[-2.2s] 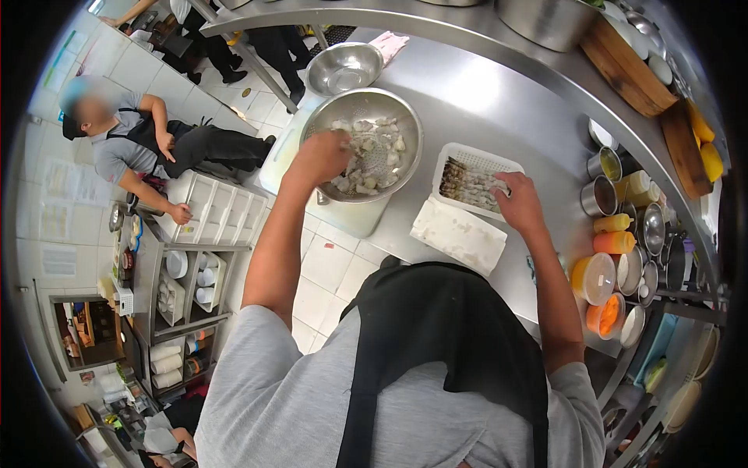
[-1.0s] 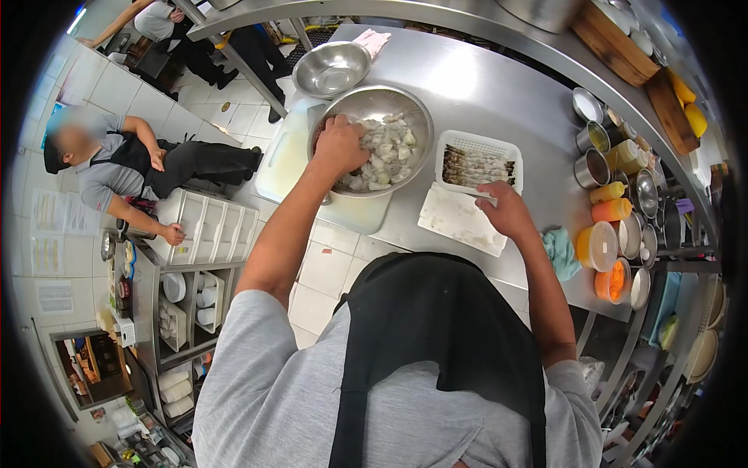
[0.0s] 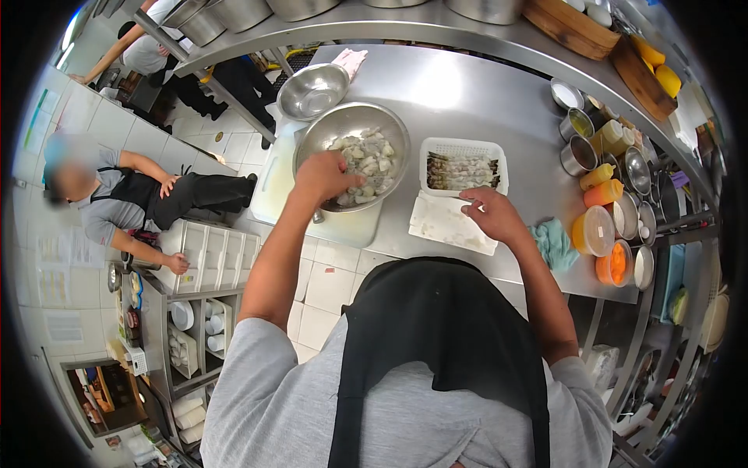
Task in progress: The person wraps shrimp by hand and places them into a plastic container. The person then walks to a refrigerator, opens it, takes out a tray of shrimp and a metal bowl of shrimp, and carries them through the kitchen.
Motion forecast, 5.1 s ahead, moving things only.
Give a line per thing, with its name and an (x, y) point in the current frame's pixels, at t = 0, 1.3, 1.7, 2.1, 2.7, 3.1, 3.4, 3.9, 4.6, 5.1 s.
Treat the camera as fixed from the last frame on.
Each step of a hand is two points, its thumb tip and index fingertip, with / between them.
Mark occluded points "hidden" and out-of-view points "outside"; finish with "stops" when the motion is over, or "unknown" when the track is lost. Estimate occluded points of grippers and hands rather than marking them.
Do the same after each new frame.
raw peeled shrimp: (354, 179) (461, 224) (467, 227) (469, 224) (456, 223) (461, 224) (458, 221) (448, 220) (458, 223) (455, 223)
left hand: (358, 180)/(339, 173) (447, 227)/(451, 219) (461, 228)/(462, 226) (462, 226)/(463, 225) (448, 225)/(452, 223) (454, 227)/(458, 222) (448, 222)/(450, 218) (441, 224)/(442, 222) stops
right hand: (466, 210)/(465, 198) (471, 233)/(471, 222) (471, 229)/(471, 228) (476, 230)/(474, 229) (459, 230)/(459, 229) (464, 231)/(467, 227) (464, 231)/(467, 225) (450, 227)/(452, 224) (476, 231)/(477, 226) (463, 230)/(465, 221)

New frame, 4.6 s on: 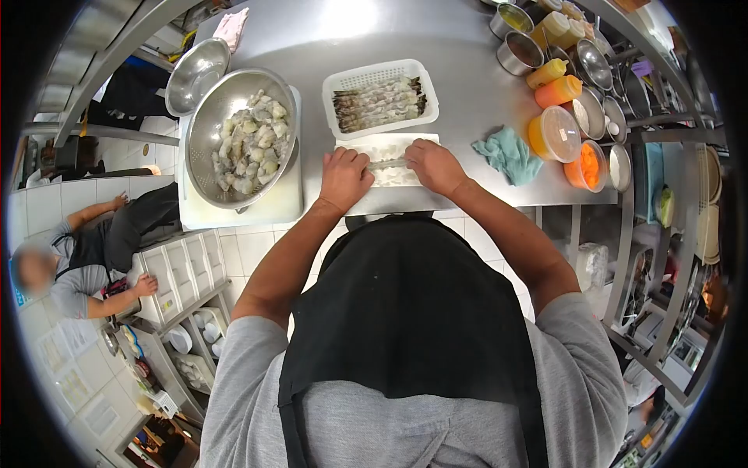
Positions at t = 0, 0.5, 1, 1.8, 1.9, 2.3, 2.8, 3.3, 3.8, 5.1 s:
white plastic basket: (380, 99) (380, 99) (380, 99) (380, 99) (380, 99) (380, 99) (380, 95) (397, 77) (405, 70) (387, 95)
raw peeled shrimp: (387, 164) (382, 165) (375, 166) (382, 91) (380, 74) (372, 78) (374, 75) hidden hidden hidden
left hand: (365, 172)/(364, 168) (363, 172)/(365, 167) (361, 172)/(362, 166) (356, 101)/(355, 94) (351, 82)/(350, 75) (349, 88)/(353, 80) (345, 83)/(345, 70) (397, 136)/(393, 130) (124, 119)/(132, 105) (407, 175)/(406, 157)
right hand: (412, 165)/(411, 160) (395, 169)/(394, 159) (391, 168)/(391, 165) (418, 95)/(415, 90) (413, 74)/(411, 69) (406, 86)/(396, 78) (404, 81)/(398, 62) (445, 94)/(457, 94) (443, 88)/(448, 87) (414, 154)/(407, 151)

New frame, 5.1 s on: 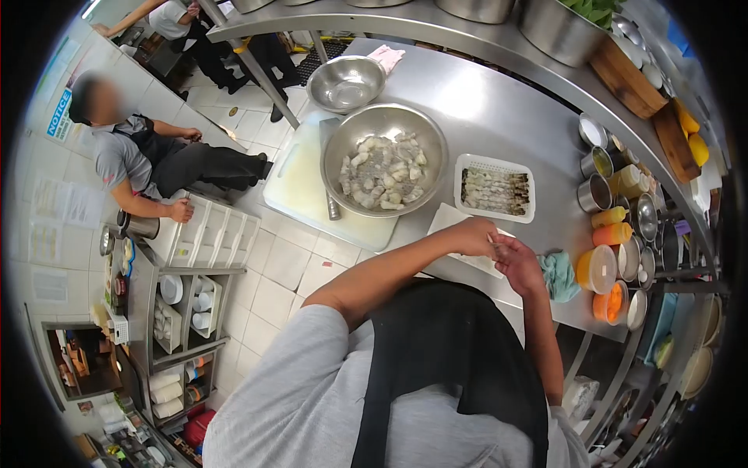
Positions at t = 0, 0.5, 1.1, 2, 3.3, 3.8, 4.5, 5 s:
raw peeled shrimp: (494, 246) (472, 242) (479, 245) (471, 238) (469, 241) (461, 240) (449, 240) (458, 241)
left hand: (492, 257)/(495, 244) (463, 245)/(471, 237) (474, 248)/(473, 246) (464, 244)/(464, 243) (459, 242)/(461, 238) (455, 242)/(456, 240) (434, 240)/(438, 240) (438, 234)/(443, 230)
right hand: (504, 243)/(496, 239) (480, 251)/(479, 239) (485, 253)/(482, 251) (476, 249)/(473, 248) (473, 248)/(474, 242) (464, 245)/(466, 245) (448, 243)/(447, 241) (475, 252)/(475, 244)

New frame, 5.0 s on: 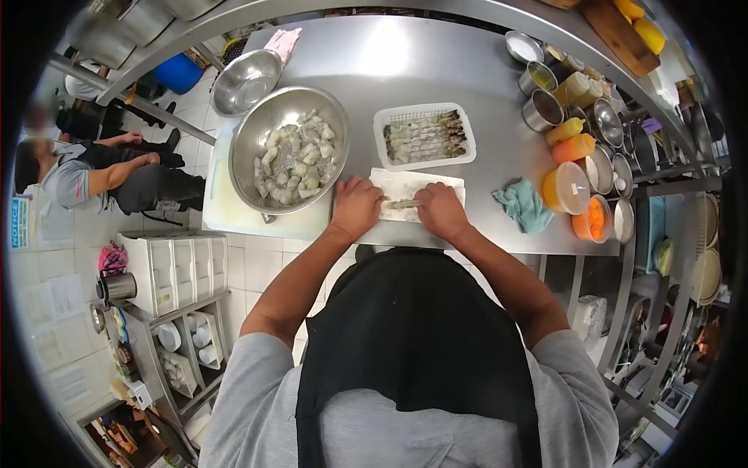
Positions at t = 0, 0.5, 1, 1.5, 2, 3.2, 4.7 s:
raw peeled shrimp: (400, 204) (421, 201) (427, 171) (365, 161) (247, 125) (243, 218) hidden
left hand: (375, 203)/(379, 198) (416, 214)/(414, 198) (421, 186)/(417, 178) (353, 155)/(362, 172) (245, 128)/(252, 124) (238, 213)/(253, 194) (168, 147)/(177, 137)
right hand: (421, 209)/(419, 201) (430, 203)/(429, 193) (429, 176)/(424, 162) (374, 159)/(365, 148) (256, 130)/(245, 118) (249, 228)/(234, 211) (298, 147)/(289, 136)

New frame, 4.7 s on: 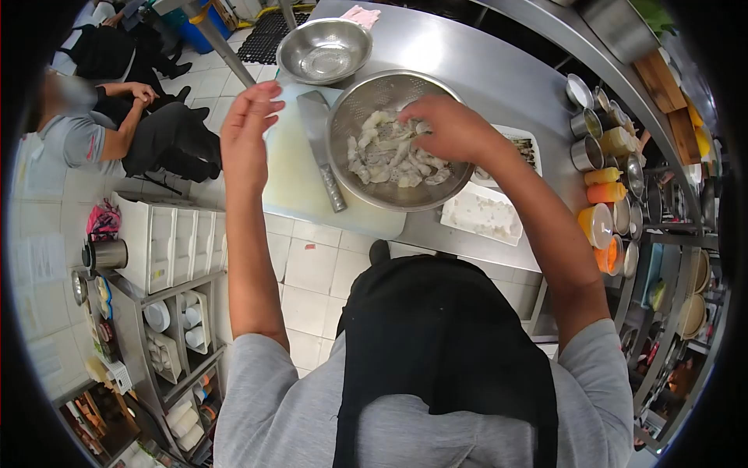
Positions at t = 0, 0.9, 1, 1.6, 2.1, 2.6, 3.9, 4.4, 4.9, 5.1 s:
left hand: (262, 91)/(272, 83) (342, 111)/(337, 93) (345, 112)/(341, 94) (350, 132)/(334, 110) (339, 130)/(327, 112) (330, 139)/(321, 122) (373, 191)/(360, 195) (476, 216)/(459, 209) (540, 228)/(532, 223) (550, 236)/(544, 231)
right hand: (420, 141)/(409, 126) (414, 149)/(405, 147) (415, 139)/(407, 135) (408, 160)/(401, 137) (382, 130)/(379, 103) (432, 118)/(423, 103) (614, 331)/(617, 328) (507, 360)/(510, 354) (488, 383)/(487, 382) (429, 408)/(425, 407)

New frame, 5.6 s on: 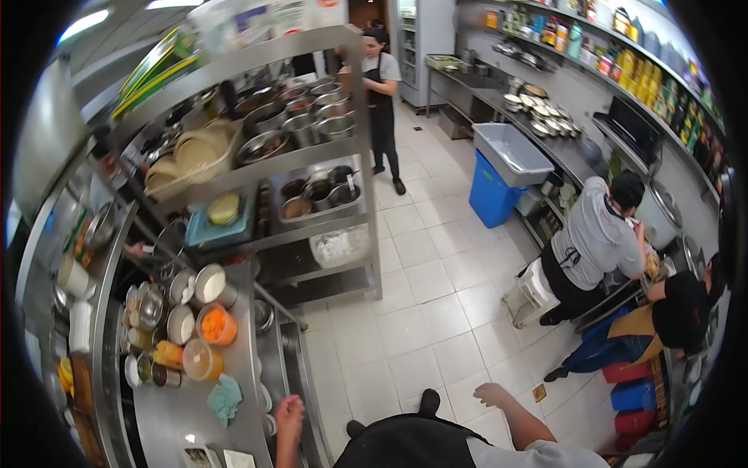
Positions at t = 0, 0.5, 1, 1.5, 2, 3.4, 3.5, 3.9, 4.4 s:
left hand: (296, 400)/(297, 398) (360, 409)/(354, 408) (376, 327)/(370, 330) (418, 251)/(415, 257) (407, 231)/(403, 236) (414, 156)/(413, 161) (412, 157)/(409, 159) (366, 109)/(366, 112) (358, 116)/(357, 121)
right hand: (473, 396)/(474, 394) (503, 358)/(501, 358) (517, 307)/(516, 309) (511, 329)/(509, 333) (495, 187)/(494, 189) (415, 83)/(414, 86) (410, 84)/(409, 88) (442, 107)/(445, 108) (403, 100)/(405, 101)

